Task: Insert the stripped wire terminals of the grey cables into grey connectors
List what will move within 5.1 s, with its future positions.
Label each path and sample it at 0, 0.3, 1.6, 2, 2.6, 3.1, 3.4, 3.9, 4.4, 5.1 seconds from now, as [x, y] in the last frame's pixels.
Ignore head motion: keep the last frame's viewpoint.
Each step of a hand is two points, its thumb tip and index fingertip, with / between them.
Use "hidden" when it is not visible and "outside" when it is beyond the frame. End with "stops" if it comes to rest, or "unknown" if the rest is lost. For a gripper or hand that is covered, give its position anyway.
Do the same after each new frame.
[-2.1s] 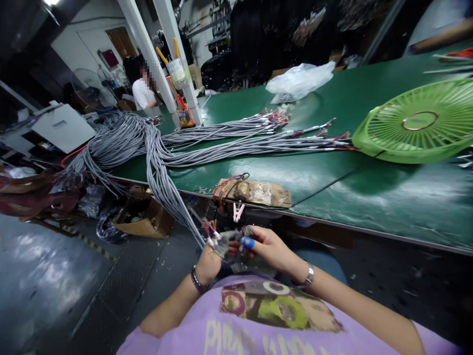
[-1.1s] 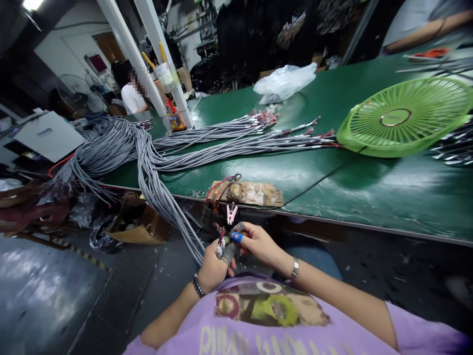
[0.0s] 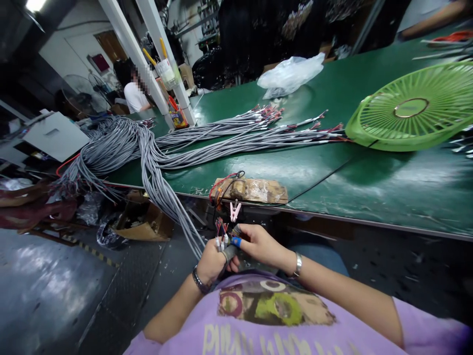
left hand: [241, 245]/[238, 252] [227, 234]/[230, 245] [229, 237]/[231, 247] [228, 236]/[229, 245] [229, 235]/[230, 246] [227, 236]/[227, 245] stops
right hand: [231, 241]/[236, 245] [234, 235]/[240, 241] [232, 231]/[238, 239] [234, 233]/[239, 239] [232, 235]/[236, 239] [232, 238]/[236, 241] [231, 237]/[234, 239] stops

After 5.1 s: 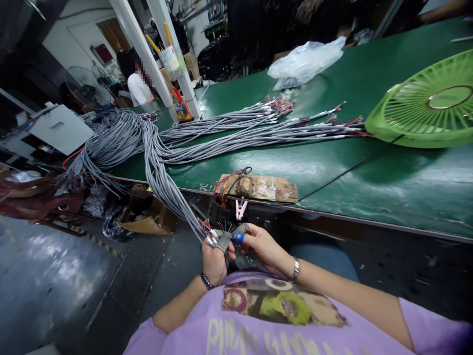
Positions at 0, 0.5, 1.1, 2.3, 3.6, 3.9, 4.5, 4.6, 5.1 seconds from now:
left hand: [229, 233]/[230, 245] [229, 232]/[230, 245] [226, 232]/[227, 243] [238, 227]/[237, 234] [239, 234]/[236, 247] [239, 233]/[235, 242] [237, 224]/[238, 229] [238, 224]/[238, 230] [239, 234]/[236, 241]
right hand: [234, 234]/[238, 237] [233, 234]/[238, 237] [247, 224]/[253, 227] [242, 201]/[235, 208] [238, 232]/[244, 235] [246, 213]/[244, 221] [243, 199]/[237, 208] [243, 199]/[237, 208] [243, 204]/[239, 212]

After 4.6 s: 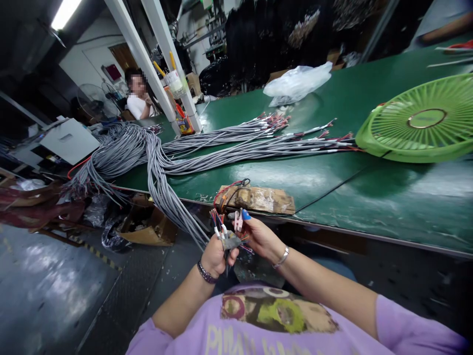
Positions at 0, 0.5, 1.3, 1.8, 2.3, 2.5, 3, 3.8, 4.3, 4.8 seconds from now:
left hand: [236, 235]/[237, 241] [238, 245]/[235, 252] [235, 237]/[234, 246] [232, 240]/[231, 247] [234, 235]/[234, 243] [234, 236]/[233, 245] [233, 238]/[234, 248] [236, 238]/[237, 247] [237, 236]/[237, 245] [235, 242]/[235, 251]

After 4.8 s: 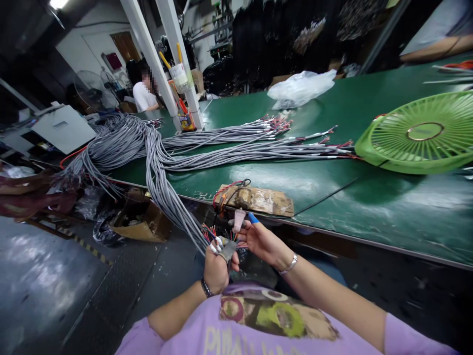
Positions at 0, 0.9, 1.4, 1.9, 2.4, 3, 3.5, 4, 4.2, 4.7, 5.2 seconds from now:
left hand: [234, 241]/[233, 250] [235, 235]/[234, 243] [233, 238]/[232, 247] [238, 242]/[237, 254] [242, 248]/[240, 260] [235, 242]/[235, 248] [240, 245]/[238, 254] [234, 243]/[234, 252] [233, 240]/[235, 247] [237, 237]/[237, 244] [233, 239]/[232, 245]
right hand: [246, 215]/[238, 225] [243, 208]/[235, 217] [249, 211]/[238, 221] [239, 244]/[241, 245] [241, 243]/[243, 249] [242, 240]/[246, 246] [237, 241]/[238, 245] unknown

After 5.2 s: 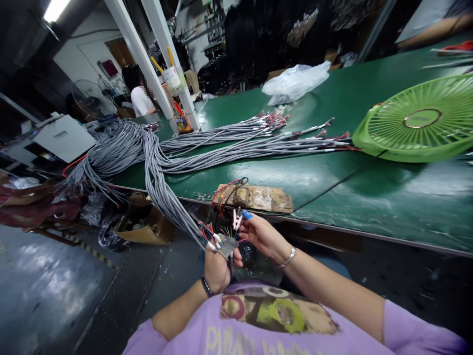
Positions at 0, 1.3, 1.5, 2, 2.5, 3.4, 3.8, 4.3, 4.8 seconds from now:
left hand: [232, 239]/[232, 245] [231, 233]/[233, 240] [233, 236]/[234, 243] [229, 234]/[230, 240] [232, 236]/[233, 243] [233, 246]/[236, 259] [244, 253]/[243, 264] [239, 248]/[240, 258] [243, 250]/[240, 262]
right hand: [242, 212]/[240, 218] [241, 206]/[233, 216] [243, 206]/[235, 216] [241, 212]/[235, 218] [238, 211]/[234, 215] [234, 242]/[238, 248] [237, 246]/[241, 249] [235, 241]/[239, 246] [237, 245]/[240, 251]

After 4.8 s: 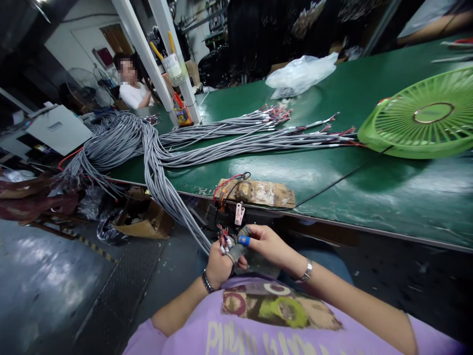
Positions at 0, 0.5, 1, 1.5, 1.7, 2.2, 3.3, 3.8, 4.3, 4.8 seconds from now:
left hand: [245, 245]/[242, 256] [248, 246]/[246, 256] [239, 239]/[237, 247] [242, 240]/[243, 251] [239, 238]/[240, 248] [235, 227]/[237, 233] [235, 232]/[234, 239] [237, 228]/[236, 235] [241, 238]/[239, 248] [252, 247]/[248, 259]
right hand: [240, 240]/[243, 246] [237, 236]/[240, 241] [245, 221]/[245, 228] [239, 234]/[244, 239] [240, 232]/[244, 236] [243, 210]/[241, 220] [242, 206]/[237, 213] [241, 205]/[237, 211] [239, 223]/[240, 231] [244, 235]/[248, 241]

